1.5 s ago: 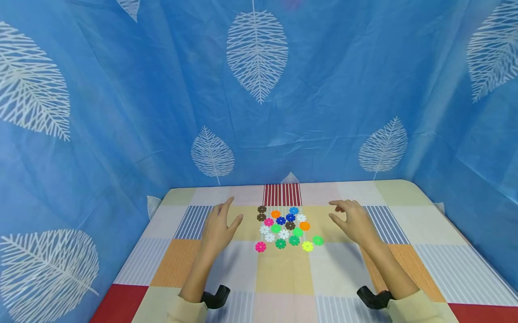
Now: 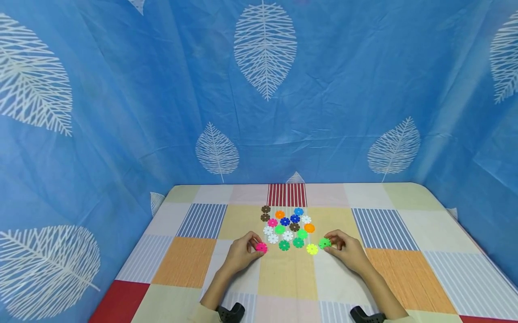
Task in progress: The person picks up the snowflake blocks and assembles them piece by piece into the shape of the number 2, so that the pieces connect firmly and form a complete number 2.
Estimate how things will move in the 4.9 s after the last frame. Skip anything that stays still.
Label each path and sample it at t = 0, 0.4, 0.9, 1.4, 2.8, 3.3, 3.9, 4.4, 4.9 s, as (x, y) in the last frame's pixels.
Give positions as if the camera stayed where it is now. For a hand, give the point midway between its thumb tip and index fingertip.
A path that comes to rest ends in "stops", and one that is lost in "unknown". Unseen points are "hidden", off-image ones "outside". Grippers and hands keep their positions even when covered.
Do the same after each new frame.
pink snowflake block: (261, 248) (265, 234) (280, 239) (283, 242) (238, 219) (255, 219) (275, 226) stops
light green snowflake block: (325, 243) (324, 231) (295, 240) (291, 242) (245, 213) (261, 214) (282, 221) stops
light blue snowflake block: (299, 212) (299, 212) (299, 212) (299, 212) (299, 212) (303, 205) (314, 203) stops
dark blue snowflake block: (295, 219) (295, 219) (295, 219) (295, 219) (295, 219) (317, 214) (336, 217) hidden hidden
dark blue snowflake block: (285, 222) (285, 222) (285, 222) (285, 222) (283, 221) (309, 219) (329, 220) stops
brown snowflake block: (265, 209) (265, 209) (265, 209) (265, 209) (267, 208) (293, 207) (311, 208) stops
orange snowflake block: (280, 214) (280, 214) (280, 214) (280, 214) (281, 215) (306, 213) (325, 215) hidden hidden
white snowflake block: (306, 220) (306, 220) (306, 220) (306, 220) (306, 220) (327, 217) (346, 220) stops
orange snowflake block: (309, 228) (309, 228) (309, 228) (309, 228) (309, 228) (329, 225) (349, 229) stops
brown snowflake block: (295, 227) (295, 227) (295, 227) (295, 227) (295, 227) (320, 226) (338, 230) hidden hidden
white snowflake block: (288, 235) (288, 235) (288, 235) (288, 235) (293, 235) hidden hidden (334, 235) (334, 235)
light green snowflake block: (302, 234) (302, 234) (302, 234) (302, 234) (302, 234) (325, 235) (345, 239) hidden hidden
dark green snowflake block: (299, 242) (299, 242) hidden hidden (299, 242) hidden hidden (337, 249) (337, 249)
yellow snowflake block: (312, 249) (312, 249) (312, 249) (312, 249) (312, 249) (332, 252) (351, 257) hidden hidden
left hand: (264, 248) (268, 234) (284, 237) (287, 240) (239, 215) (256, 216) (277, 222) stops
right hand: (327, 244) (325, 232) (300, 242) (297, 245) (260, 217) (287, 215) (305, 215) (319, 198) (318, 202)

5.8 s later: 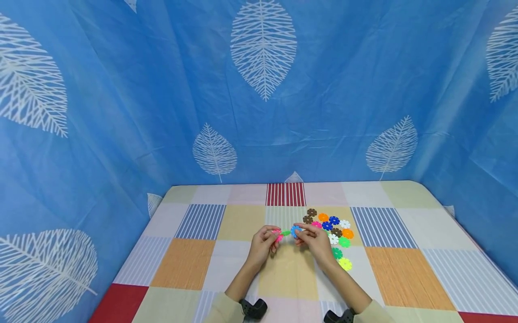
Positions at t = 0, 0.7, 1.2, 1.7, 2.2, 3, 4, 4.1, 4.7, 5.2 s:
pink snowflake block: (278, 237) (280, 239) (281, 240) (282, 250) (281, 251) stops
light green snowflake block: (286, 233) (286, 238) (285, 236) (286, 243) (284, 244) hidden hidden hidden hidden hidden
light blue snowflake block: (295, 231) (293, 237) (293, 232) (290, 234) (287, 234) (286, 234) (289, 238) stops
dark blue snowflake block: (334, 220) (334, 220) (334, 220) (334, 220) (330, 220) (324, 220) (295, 237) stops
right hand: (297, 229) (295, 234) (296, 230) (295, 234) (319, 220) (325, 222) (300, 238) (299, 240) (300, 241) (299, 236)

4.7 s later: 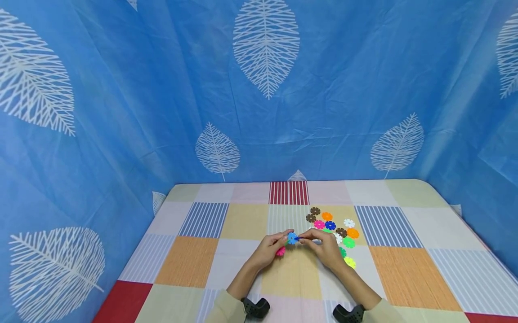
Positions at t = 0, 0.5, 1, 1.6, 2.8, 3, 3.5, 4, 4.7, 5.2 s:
pink snowflake block: (280, 251) (282, 253) (281, 258) (278, 258) (276, 259) (276, 259) (287, 266) (287, 275) (276, 272) (277, 271)
light green snowflake block: hidden hidden (284, 249) (281, 248) (280, 251) (280, 251) (286, 257) (285, 266) (277, 262) (277, 261)
light blue snowflake block: (292, 239) (291, 239) (288, 243) (286, 242) (285, 246) (285, 246) (286, 248) (283, 256) (279, 254) (279, 252)
dark blue snowflake block: (298, 239) (297, 237) (292, 236) (292, 237) (290, 243) (290, 242) (290, 241) (287, 248) (283, 247) hidden
dark blue snowflake block: (330, 225) (330, 225) (331, 225) (309, 231) (299, 242) (298, 241) (297, 234) (291, 240) (290, 241) (287, 239)
brown snowflake block: (315, 211) (315, 211) (315, 211) (315, 211) (315, 211) (315, 211) (315, 211) (315, 211) (316, 212) (304, 231)
right hand: (303, 240) (302, 235) (334, 225) (313, 230) (301, 239) (301, 239) (301, 236) (297, 234) (319, 211) (308, 228)

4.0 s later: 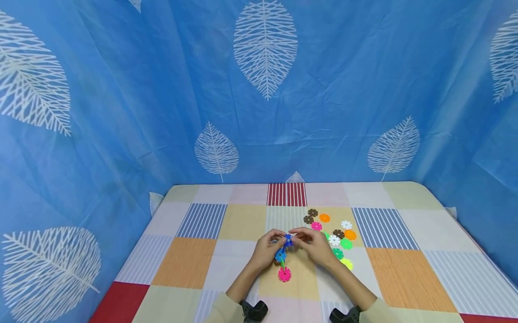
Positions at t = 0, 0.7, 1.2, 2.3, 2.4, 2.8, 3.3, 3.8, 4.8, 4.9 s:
pink snowflake block: (284, 275) (273, 272) stops
brown snowflake block: (312, 213) (313, 213) (301, 231) (295, 241) (295, 239) (294, 238) (293, 237) (299, 242) stops
white snowflake block: (310, 231) (310, 231) hidden hidden hidden hidden hidden hidden (299, 235) (297, 236)
right hand: (294, 234) (317, 212) (305, 228) (295, 242) (295, 238) (295, 241) (296, 240) stops

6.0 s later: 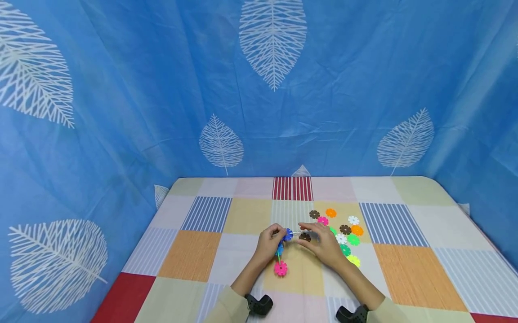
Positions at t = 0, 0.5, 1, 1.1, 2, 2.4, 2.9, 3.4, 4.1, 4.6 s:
pink snowflake block: (281, 268) (284, 268) (283, 269) (283, 269) (282, 271) (294, 273) (298, 282) stops
light green snowflake block: (280, 258) (281, 259) (281, 260) (281, 259) (281, 262) (289, 265) (291, 275) stops
light blue snowflake block: (280, 249) (280, 251) (280, 253) (280, 252) (280, 254) (284, 256) (284, 266) stops
dark blue snowflake block: hidden hidden hidden hidden hidden (286, 246) (284, 257) hidden hidden hidden
dark blue snowflake block: (288, 235) (287, 235) (288, 236) (288, 235) (289, 237) (290, 239) (287, 249) stops
brown snowflake block: (305, 237) (307, 231) (305, 233) (305, 233) (302, 237) (302, 231) (298, 235) stops
brown snowflake block: (314, 214) (314, 214) (314, 214) (314, 214) (314, 214) (314, 214) (314, 214) (315, 213) (306, 228) (302, 232)
right hand: (301, 234) (307, 232) (306, 230) (306, 230) (304, 233) (305, 228) (302, 233) (315, 211) (309, 226) (306, 236)

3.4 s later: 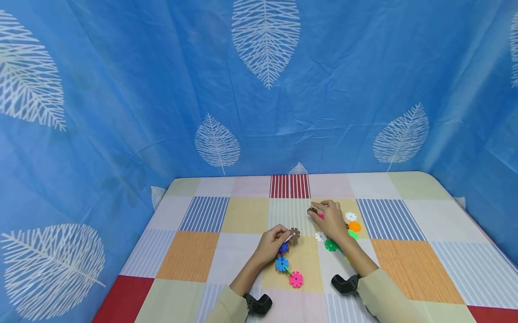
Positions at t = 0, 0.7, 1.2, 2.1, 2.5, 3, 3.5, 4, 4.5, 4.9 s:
pink snowflake block: (296, 280) (294, 277) (295, 277) (301, 277) (301, 277) (300, 277) (298, 280) (310, 272) (316, 277) (314, 281)
light green snowflake block: (289, 273) (287, 270) (288, 270) (292, 272) (292, 272) (291, 273) (290, 275) (301, 270) (306, 277) (303, 281)
light blue snowflake block: (282, 265) (280, 262) (281, 262) (284, 266) (284, 266) (283, 267) (282, 269) (291, 266) (297, 277) (293, 281)
dark blue snowflake block: hidden hidden hidden hidden hidden hidden hidden (287, 258) (289, 270) (286, 274)
dark blue snowflake block: (284, 247) (282, 244) (283, 245) (282, 248) (280, 249) (281, 250) (281, 251) (283, 250) (283, 262) (280, 266)
brown snowflake block: (295, 233) (293, 231) (292, 230) (289, 232) (288, 233) (288, 234) (289, 236) (286, 231) (286, 243) (285, 246)
brown snowflake block: (312, 211) (304, 226) (299, 230) (296, 231) (296, 232) (296, 233) (296, 234) (293, 229) (289, 235) hidden
pink snowflake block: (321, 216) (321, 216) (321, 216) (322, 218) (322, 219) (308, 232) (305, 235) (302, 227) (297, 233) (293, 236)
white snowflake block: (289, 238) (287, 235) (287, 235) (284, 238) (284, 239) (283, 240) (283, 241) (285, 238) (283, 251) (280, 254)
right hand: (313, 209) (306, 224) (303, 234) (323, 218) (322, 220) (311, 230) (307, 232) (304, 227) (299, 233) (308, 228)

